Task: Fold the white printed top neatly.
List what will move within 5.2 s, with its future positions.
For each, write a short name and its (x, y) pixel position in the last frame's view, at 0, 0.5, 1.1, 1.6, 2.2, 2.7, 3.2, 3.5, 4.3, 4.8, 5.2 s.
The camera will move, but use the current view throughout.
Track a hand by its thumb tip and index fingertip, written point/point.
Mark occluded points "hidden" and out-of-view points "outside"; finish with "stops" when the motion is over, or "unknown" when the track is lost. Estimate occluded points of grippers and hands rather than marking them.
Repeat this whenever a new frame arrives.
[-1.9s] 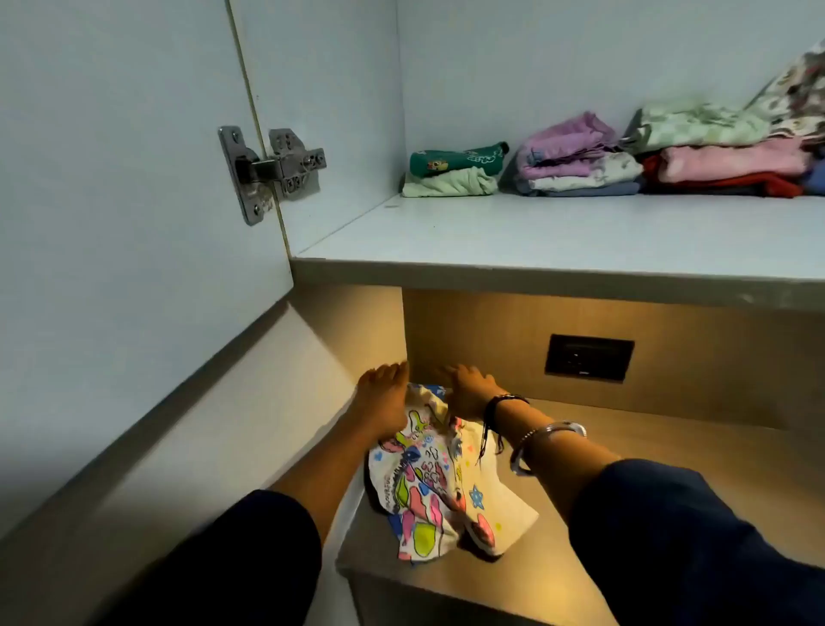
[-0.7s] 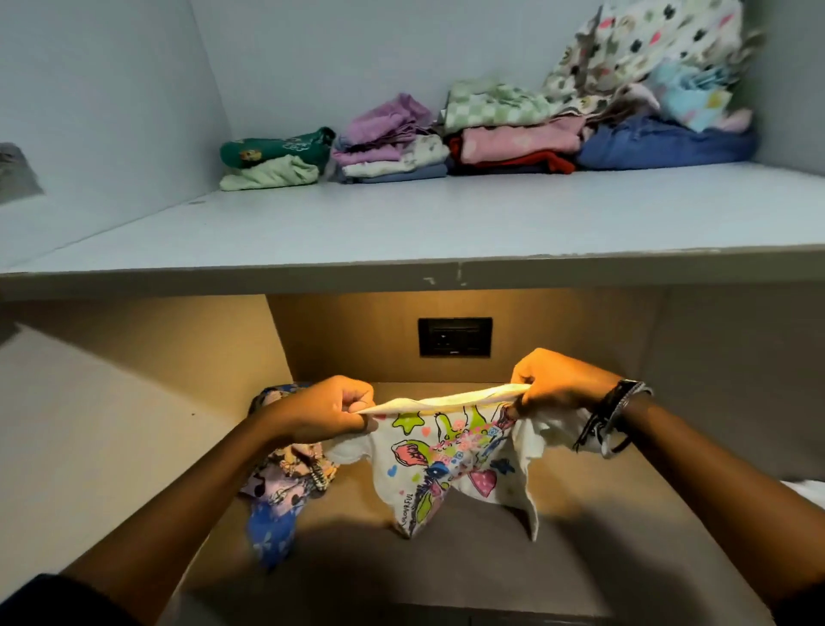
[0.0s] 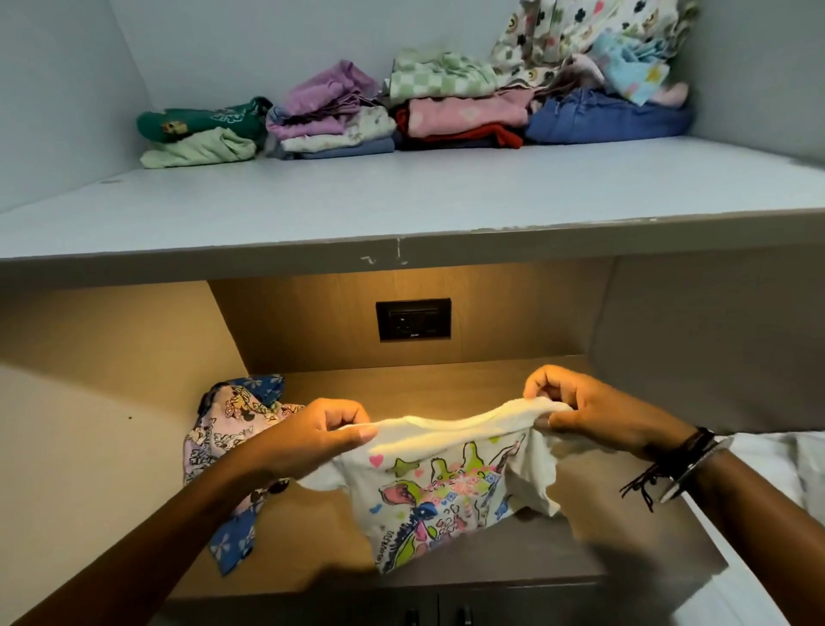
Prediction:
white giraffe-print top: (446, 480) (448, 477) (457, 499) (447, 373) (488, 449) (482, 462) (458, 433) (439, 403) (444, 356) (454, 511) (450, 468)
left hand: (380, 431)/(369, 448) (368, 434)/(363, 423) (361, 475)/(357, 467) (371, 313)/(372, 312) (370, 550)/(377, 522) (409, 523)/(417, 510) (380, 383)/(380, 388) (363, 302)/(356, 304) (356, 331)/(342, 335) (364, 565)/(360, 567) (377, 429)/(370, 419)
right hand: (532, 425)/(529, 406) (533, 390)/(523, 390) (540, 441)/(545, 436) (555, 284)/(533, 283) (562, 547)/(545, 530) (548, 553)/(551, 540) (562, 403)/(559, 410) (533, 356)/(547, 337) (560, 304)/(541, 294) (555, 528)/(549, 539) (504, 412)/(513, 401)

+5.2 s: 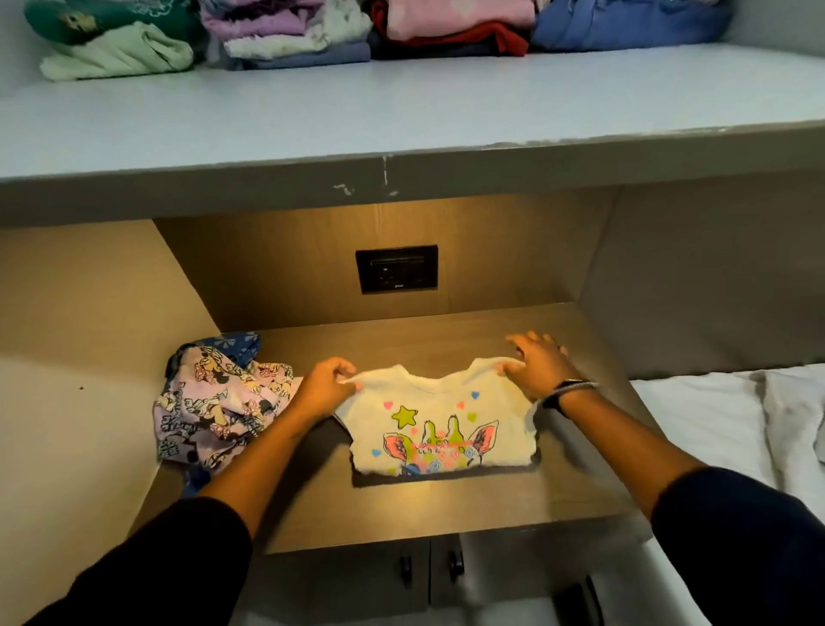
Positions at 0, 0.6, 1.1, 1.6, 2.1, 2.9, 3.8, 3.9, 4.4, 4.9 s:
white giraffe-print top: (441, 423) (445, 436) (469, 449) (456, 475) (458, 453) (442, 490) (428, 499) (433, 504) (570, 423) (639, 437)
left hand: (364, 388)/(356, 377) (463, 547)/(447, 472) (410, 573)/(451, 488) (430, 468)/(434, 465) (438, 446)/(431, 402) (425, 475)/(428, 477) (420, 484)/(412, 487) (430, 468)/(428, 474) (547, 387)/(571, 399) (610, 414)/(593, 365)
right hand: (496, 365)/(505, 353) (487, 416)/(479, 388) (496, 569)/(477, 487) (491, 467)/(489, 470) (476, 456)/(488, 411) (474, 474)/(487, 487) (433, 513)/(449, 476) (434, 513)/(448, 478) (568, 458)/(560, 439) (631, 451)/(667, 408)

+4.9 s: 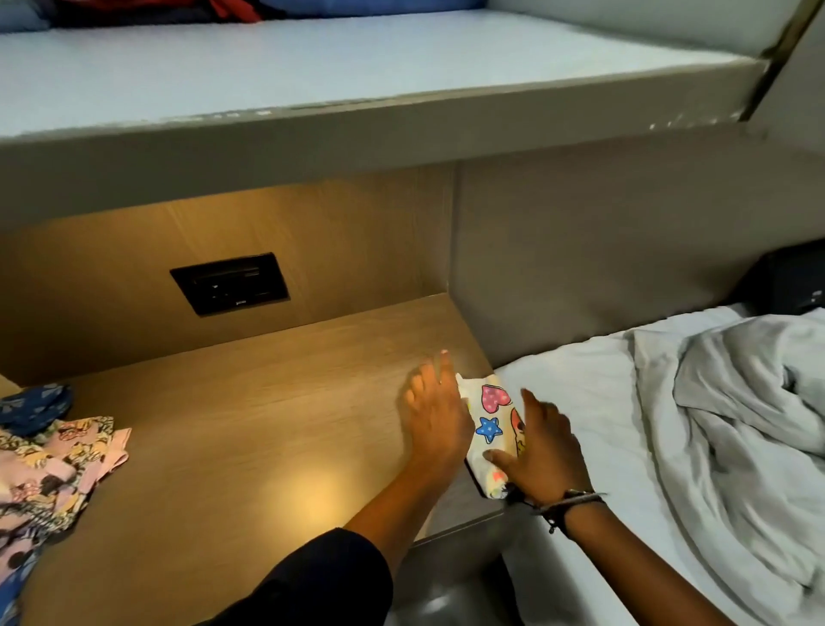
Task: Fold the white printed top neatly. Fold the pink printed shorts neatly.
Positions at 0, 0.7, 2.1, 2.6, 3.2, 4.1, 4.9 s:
white giraffe-print top: (491, 431) (455, 468) stops
pink Minnie Mouse shorts: (45, 478) (45, 478) (234, 486) (242, 479) (184, 480) (230, 428) (258, 503)
left hand: (469, 410)/(448, 361) (191, 474)/(195, 429) (123, 506)/(103, 490) (127, 580)/(143, 528) (64, 404)/(39, 450) (177, 394)/(193, 361) (224, 504)/(218, 508)
right hand: (484, 447)/(517, 395) (266, 512)/(259, 459) (219, 484)/(245, 438) outside/(173, 600) (150, 396)/(162, 425) (261, 358)/(220, 347) (279, 470)/(284, 467)

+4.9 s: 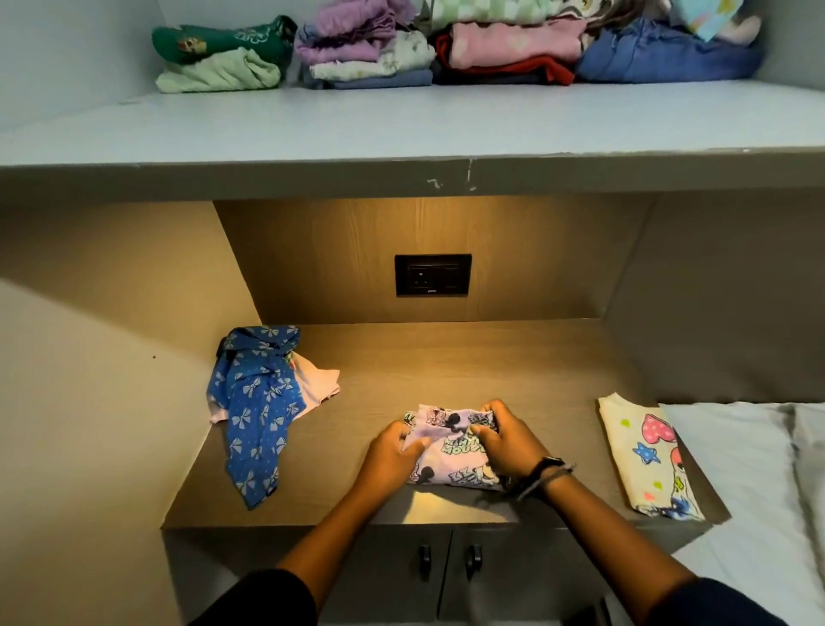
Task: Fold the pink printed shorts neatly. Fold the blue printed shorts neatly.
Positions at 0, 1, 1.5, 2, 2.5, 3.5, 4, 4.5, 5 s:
pink Minnie Mouse shorts: (451, 447) (512, 430) (665, 438) (646, 439) (659, 454) stops
blue bow-print shorts: (258, 403) (258, 403) (258, 403) (258, 403) (258, 403) (269, 397) (342, 452) (449, 608) outside
left hand: (427, 440)/(420, 442) (508, 420)/(513, 421) (639, 408)/(619, 399) (637, 440)/(614, 407) (432, 420)/(433, 407) (238, 397)/(242, 379) (308, 418)/(359, 397) (377, 537)/(368, 547) outside
right hand: (473, 424)/(477, 423) (528, 428)/(555, 403) (674, 439)/(665, 413) (650, 464)/(644, 430) (537, 426)/(542, 407) (293, 357)/(291, 356) (333, 354)/(292, 340) (565, 494)/(551, 465) outside

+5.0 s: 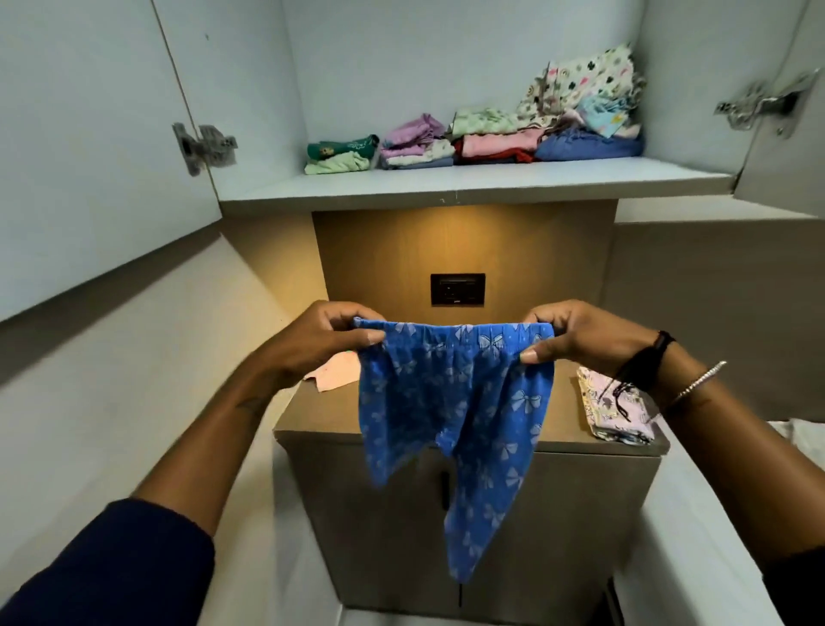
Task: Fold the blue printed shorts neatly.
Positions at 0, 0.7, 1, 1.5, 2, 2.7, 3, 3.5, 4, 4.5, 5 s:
blue bow-print shorts: (462, 407) (472, 446) (441, 387) (421, 346) (412, 313) (449, 406) (447, 404) (472, 402) (481, 398) (491, 398) (506, 406)
left hand: (382, 332)/(389, 336) (441, 324)/(447, 297) (411, 246)/(426, 267) (415, 264)/(415, 248) (417, 239)/(413, 252) (377, 364)/(376, 370) (390, 352)/(388, 351) (436, 362)/(433, 362) (440, 383)/(439, 385) (483, 359)/(479, 363) (493, 376)/(495, 370)
right hand: (523, 360)/(521, 351) (447, 333)/(448, 316) (438, 301)/(445, 284) (415, 289)/(415, 271) (412, 340)/(410, 325) (503, 379)/(506, 369) (479, 401)/(484, 384) (522, 381)/(520, 378) (416, 419)/(449, 401) (494, 389)/(484, 382) (522, 393)/(508, 390)

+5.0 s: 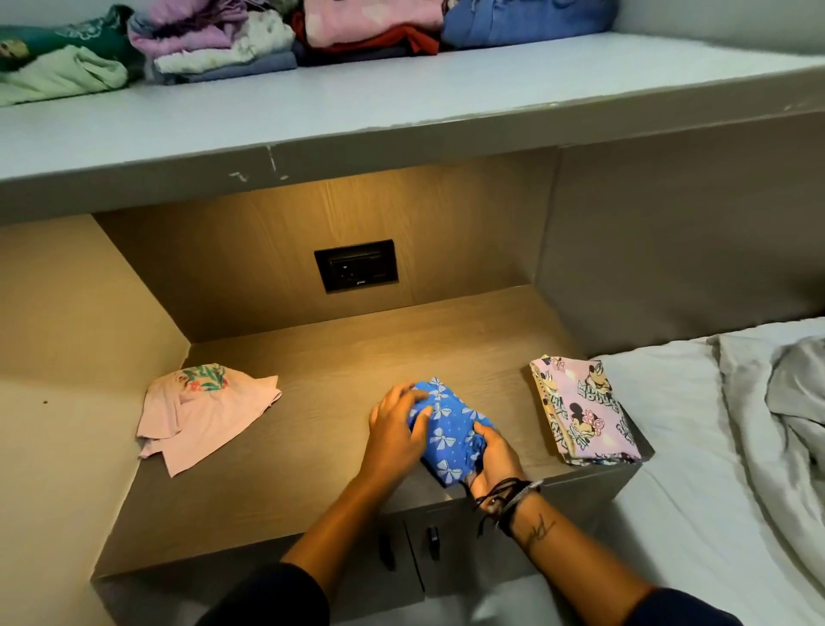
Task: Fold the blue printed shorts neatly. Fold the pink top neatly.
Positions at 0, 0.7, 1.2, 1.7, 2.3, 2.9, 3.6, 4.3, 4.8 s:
blue bow-print shorts: (449, 432) (440, 428) (478, 413) (577, 400) (595, 401) stops
pink top with floral motif: (201, 410) (201, 410) (201, 410) (201, 410) (201, 410) (200, 389) (282, 464) (340, 595) (354, 410)
left hand: (427, 408)/(428, 395) (412, 412)/(393, 391) (473, 388)/(478, 392) (569, 394)/(545, 347) (335, 403)/(329, 374) (184, 411)/(187, 411) (267, 333)/(269, 358) (197, 416)/(198, 442) (264, 335)/(271, 332)
right hand: (470, 422)/(450, 417) (446, 429)/(471, 409) (489, 407)/(485, 403) (606, 391)/(619, 358) (464, 370)/(466, 342) (257, 382)/(260, 385) (295, 461)/(300, 398) (467, 428)/(441, 402) (429, 309)/(418, 309)

